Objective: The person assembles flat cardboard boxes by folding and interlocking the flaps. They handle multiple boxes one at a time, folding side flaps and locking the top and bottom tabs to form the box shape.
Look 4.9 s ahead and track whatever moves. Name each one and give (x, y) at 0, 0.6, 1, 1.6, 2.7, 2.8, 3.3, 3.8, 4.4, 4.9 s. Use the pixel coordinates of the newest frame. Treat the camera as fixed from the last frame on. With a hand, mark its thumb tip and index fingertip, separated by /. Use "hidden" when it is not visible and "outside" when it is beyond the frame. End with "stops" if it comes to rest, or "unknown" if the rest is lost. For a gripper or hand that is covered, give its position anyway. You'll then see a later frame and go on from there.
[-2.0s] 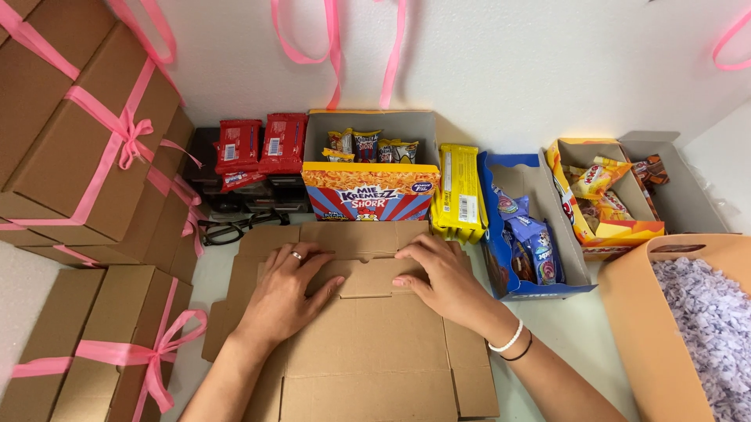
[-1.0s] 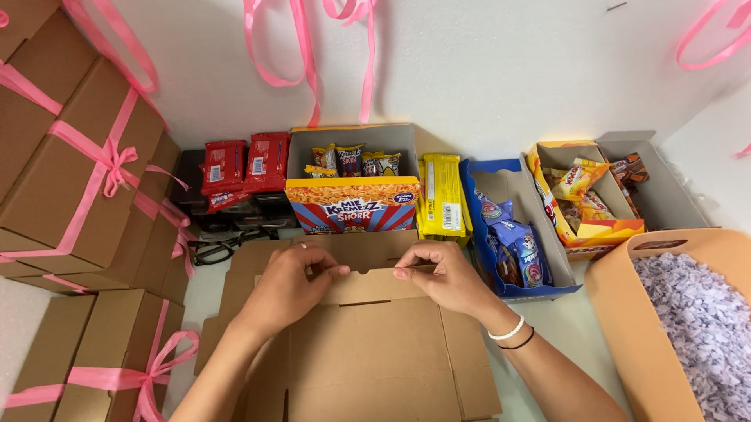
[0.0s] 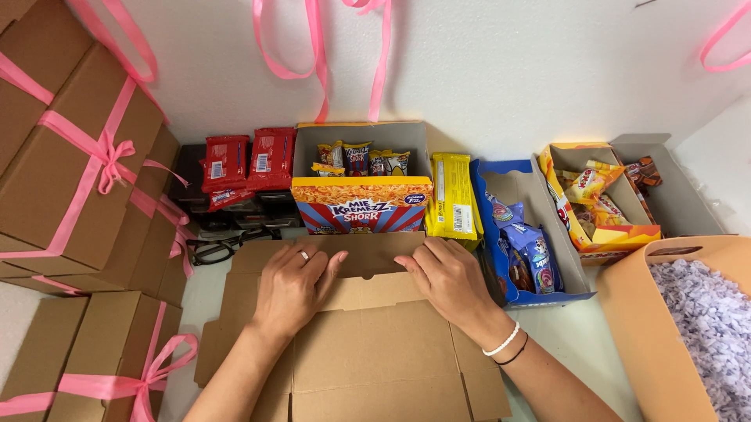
left hand: (344, 256)/(316, 280) (343, 259)/(318, 283) (346, 269)/(316, 281) (349, 276)/(318, 280) (360, 274)/(332, 284) (357, 272)/(331, 283) (353, 279)/(335, 286) (354, 279)/(339, 286) (353, 278)/(334, 285) (353, 279)/(323, 284)
right hand: (399, 260)/(421, 271) (378, 263)/(406, 274) (387, 257)/(412, 272) (384, 261)/(414, 273) (381, 257)/(408, 275) (381, 259)/(407, 274) (379, 263)/(407, 276) (373, 264)/(403, 280) (376, 259)/(402, 273) (378, 263)/(408, 272)

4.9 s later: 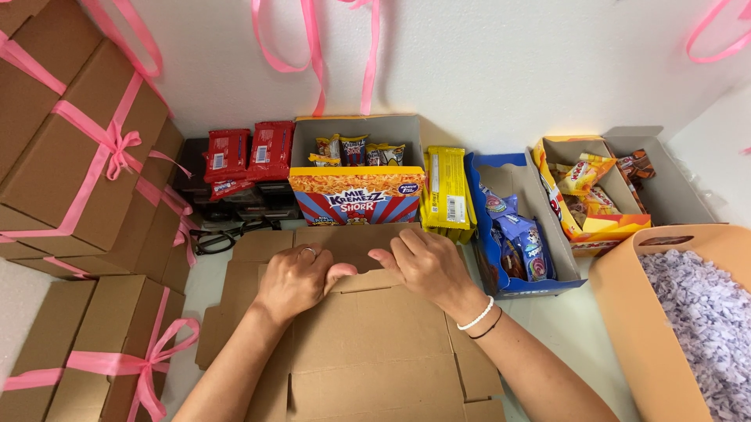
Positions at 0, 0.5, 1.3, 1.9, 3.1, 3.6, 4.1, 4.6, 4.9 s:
left hand: (348, 268)/(319, 273) (347, 260)/(325, 273) (352, 260)/(326, 271) (343, 264)/(317, 271) (353, 259)/(326, 272) (342, 260)/(316, 271) (346, 259)/(317, 267) (335, 257)/(308, 267) (333, 251)/(308, 265)
right hand: (372, 251)/(401, 260) (366, 251)/(391, 263) (371, 243)/(393, 259) (375, 245)/(400, 254) (375, 252)/(400, 261) (369, 261)/(398, 264) (373, 250)/(398, 256) (385, 247)/(405, 254) (392, 250)/(409, 250)

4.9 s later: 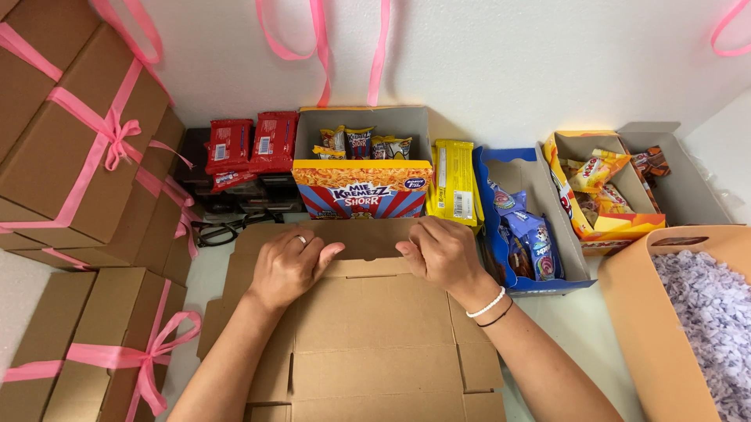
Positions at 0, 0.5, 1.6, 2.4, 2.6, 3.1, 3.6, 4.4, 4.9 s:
left hand: (338, 246)/(311, 260) (345, 244)/(319, 258) (340, 245)/(313, 258) (337, 245)/(309, 260) (339, 251)/(308, 258) (341, 241)/(312, 259) (340, 239)/(311, 258) (327, 235)/(307, 255) (318, 232)/(318, 242)
right hand: (398, 247)/(415, 247) (395, 249)/(414, 248) (390, 241)/(412, 248) (391, 242)/(415, 249) (390, 241)/(415, 249) (386, 243)/(411, 249) (388, 241)/(412, 246) (393, 271)/(403, 249) (405, 269)/(393, 234)

